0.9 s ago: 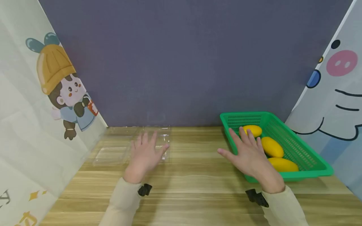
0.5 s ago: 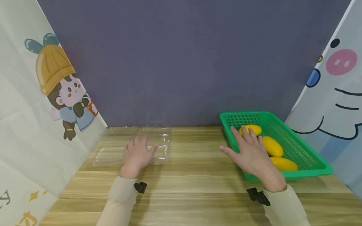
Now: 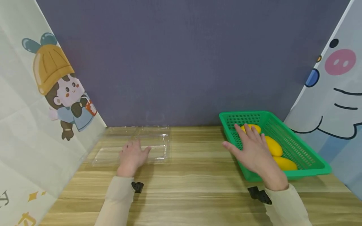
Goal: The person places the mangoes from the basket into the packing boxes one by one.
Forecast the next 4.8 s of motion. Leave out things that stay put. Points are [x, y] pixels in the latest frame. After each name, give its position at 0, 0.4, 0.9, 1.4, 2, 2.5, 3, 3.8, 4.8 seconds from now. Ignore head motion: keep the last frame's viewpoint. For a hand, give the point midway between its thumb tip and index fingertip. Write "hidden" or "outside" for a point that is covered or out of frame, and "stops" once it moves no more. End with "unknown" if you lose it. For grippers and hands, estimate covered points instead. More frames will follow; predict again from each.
clear plastic clamshell box: [153, 144] [153, 144] [155, 144] [156, 144] [158, 145] [162, 145] [166, 146] [171, 146] [174, 147]
left hand: [144, 144] [142, 146] [139, 151] [136, 156] [137, 153] [140, 152] [145, 152] [152, 153] [155, 154]
right hand: [232, 134] [236, 132] [238, 131] [243, 129] [244, 127] [247, 131] [258, 135] [268, 144] [273, 160]

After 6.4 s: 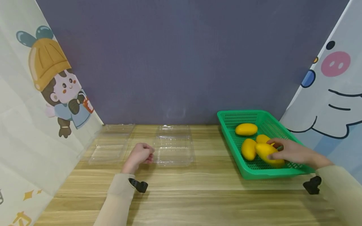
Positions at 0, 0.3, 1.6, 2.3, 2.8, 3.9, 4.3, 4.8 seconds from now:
clear plastic clamshell box: [174, 146] [174, 146] [176, 146] [180, 146] [183, 147] [188, 149] stops
yellow mango: [270, 154] [270, 151] [261, 137] [241, 131] [229, 132] [203, 135] [199, 138] [196, 143]
left hand: [154, 152] [155, 151] [156, 153] [161, 153] [165, 154] [170, 156] [171, 157] [173, 157]
right hand: [271, 151] [271, 146] [263, 131] [244, 125] [230, 126] [204, 131] [199, 134] [195, 140]

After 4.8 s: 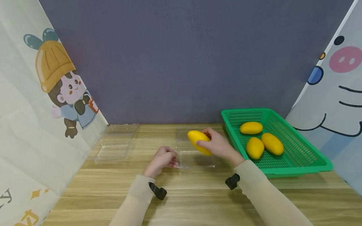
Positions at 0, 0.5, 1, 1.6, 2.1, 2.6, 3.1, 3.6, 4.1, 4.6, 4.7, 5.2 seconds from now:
yellow mango: [201, 143] [196, 149] [194, 154] [192, 156] stops
right hand: [200, 139] [195, 145] [192, 152] [190, 153] [190, 153] [189, 153] [190, 153] [190, 150] [192, 148] [203, 139] [206, 138] [219, 128]

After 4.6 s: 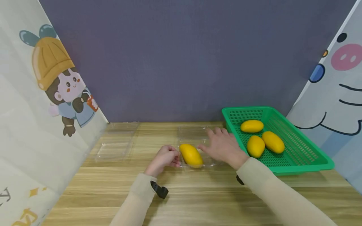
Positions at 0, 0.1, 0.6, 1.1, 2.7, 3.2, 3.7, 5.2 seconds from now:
yellow mango: [273, 142] [273, 142] [273, 142] [273, 142] [273, 142] [273, 142] [273, 142] [268, 135]
right hand: [204, 138] [207, 136] [220, 126] [231, 119] [266, 128] unknown

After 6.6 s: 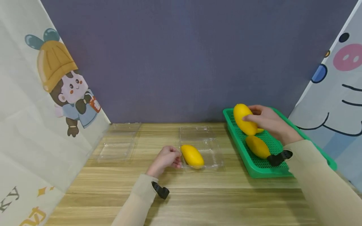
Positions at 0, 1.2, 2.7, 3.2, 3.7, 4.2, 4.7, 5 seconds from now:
yellow mango: [245, 119] [220, 127] [206, 147] [204, 147] [205, 149] [206, 150] stops
right hand: [247, 113] [220, 121] [205, 143] [204, 145] [206, 147] stops

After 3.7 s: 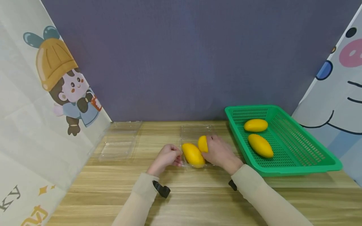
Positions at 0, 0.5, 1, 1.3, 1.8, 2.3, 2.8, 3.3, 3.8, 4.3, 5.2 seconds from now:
right hand: [207, 146] [209, 147] [210, 148] [209, 148] [207, 148] [206, 147] [208, 140] [211, 132] [213, 132] [215, 136] [215, 137]

